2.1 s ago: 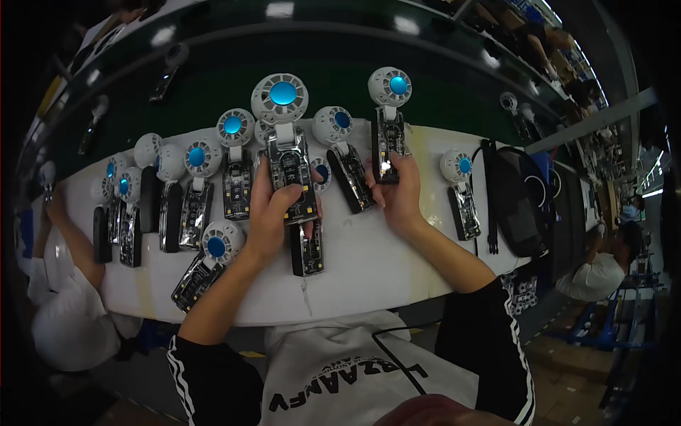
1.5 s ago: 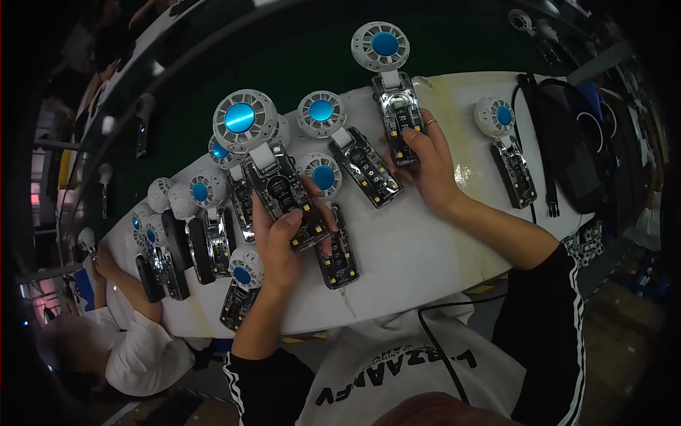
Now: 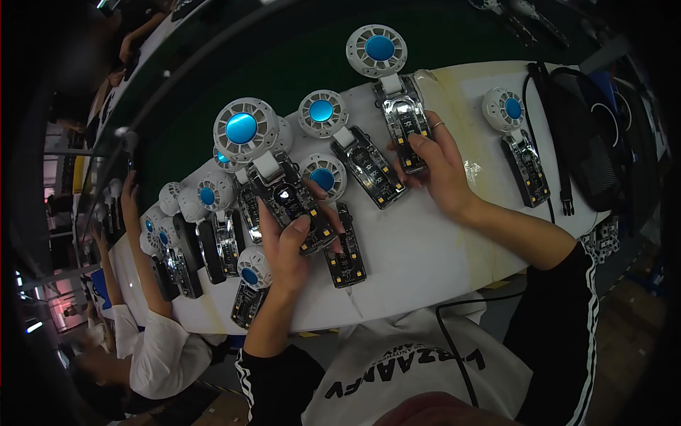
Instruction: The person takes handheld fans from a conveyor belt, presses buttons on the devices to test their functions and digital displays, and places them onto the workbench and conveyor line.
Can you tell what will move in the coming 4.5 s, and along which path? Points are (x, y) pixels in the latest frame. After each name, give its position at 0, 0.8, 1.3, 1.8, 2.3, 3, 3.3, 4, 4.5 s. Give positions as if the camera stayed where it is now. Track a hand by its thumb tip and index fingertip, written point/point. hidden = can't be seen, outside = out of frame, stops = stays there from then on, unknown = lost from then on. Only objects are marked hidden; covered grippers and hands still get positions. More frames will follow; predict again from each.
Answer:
white-headed handheld fan with blue hub: (272, 176) (273, 175) (277, 172) (277, 179) (126, 333) (64, 180) (201, 91) (130, 220) (130, 220)
white-headed handheld fan with blue hub: (396, 98) (393, 98) (398, 96) (397, 96) (441, 246) outside (167, 175) stops
white-headed handheld fan with blue hub: (508, 18) (508, 18) (508, 18) (508, 18) (508, 18) (362, 18) (329, 26) (303, 33) (327, 143)
white-headed handheld fan with blue hub: (539, 20) (539, 20) (539, 20) (539, 20) (539, 20) (539, 20) (539, 20) (539, 20) (344, 26)
left hand: (305, 218)/(294, 176) (305, 224)/(290, 175) (306, 230)/(289, 176) (312, 232)/(290, 179) (121, 293)/(129, 264) (85, 104)/(89, 106) (220, 87)/(186, 82) (300, 32)/(316, 49) (300, 214)/(324, 203)
right hand: (414, 135)/(404, 123) (416, 141)/(403, 122) (417, 146)/(402, 118) (420, 154)/(404, 119) (384, 256)/(394, 213) outside (295, 48)/(307, 21) (321, 29)/(317, 46) (354, 45)/(377, 30)

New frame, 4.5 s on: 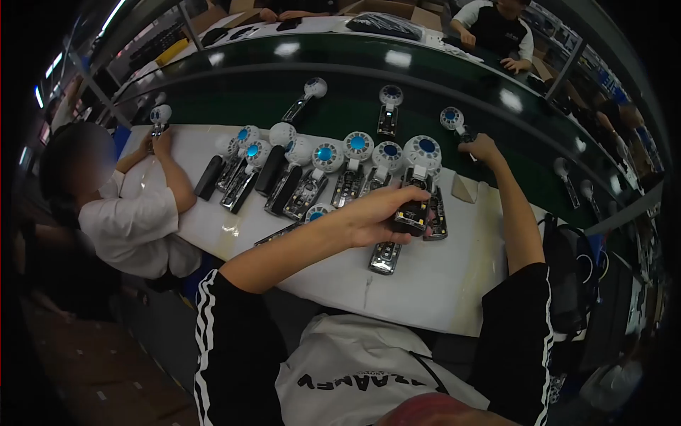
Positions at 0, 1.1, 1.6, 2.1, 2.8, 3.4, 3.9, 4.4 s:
white-headed handheld fan with blue hub: (417, 185) (393, 174) (398, 179) (415, 255) (420, 259) stops
white-headed handheld fan with blue hub: (462, 132) (473, 191) (474, 191) (469, 263) (475, 267) stops
left hand: (426, 190)/(427, 199) (399, 201)/(403, 187) (403, 211)/(406, 191) (420, 288)/(425, 265) (426, 289)/(431, 272) (426, 290)/(430, 270) (423, 296)/(430, 268) (421, 298)/(430, 267)
right hand: (458, 146)/(473, 146) (470, 216)/(466, 196) (469, 219)/(466, 197) (456, 295)/(457, 267) (458, 299)/(461, 269) (458, 298)/(462, 269) (457, 304)/(462, 269) (453, 307)/(461, 270)

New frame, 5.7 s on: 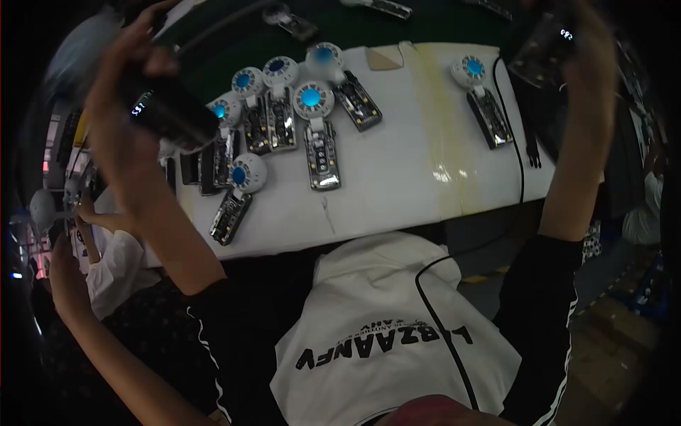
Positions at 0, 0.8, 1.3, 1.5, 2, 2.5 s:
white-headed handheld fan with blue hub: (144, 91) (174, 71) stops
white-headed handheld fan with blue hub: (553, 37) outside stops
white-headed handheld fan with blue hub: (288, 21) (252, 35) (238, 21) (296, 62) (308, 82) (314, 85)
white-headed handheld fan with blue hub: (380, 6) (332, 8) (344, 6) (371, 41) (387, 71) (385, 71)
left hand: (123, 55)/(135, 35) (275, 31)/(261, 43) (250, 21)/(259, 29) (298, 81)/(295, 71) (313, 112)/(313, 93) (317, 115)/(314, 95)
right hand: (421, 18)/outside (342, 11)/(357, 4) (345, 20)/(346, 29) (382, 57)/(369, 59) (392, 102)/(384, 81) (390, 103)/(382, 81)

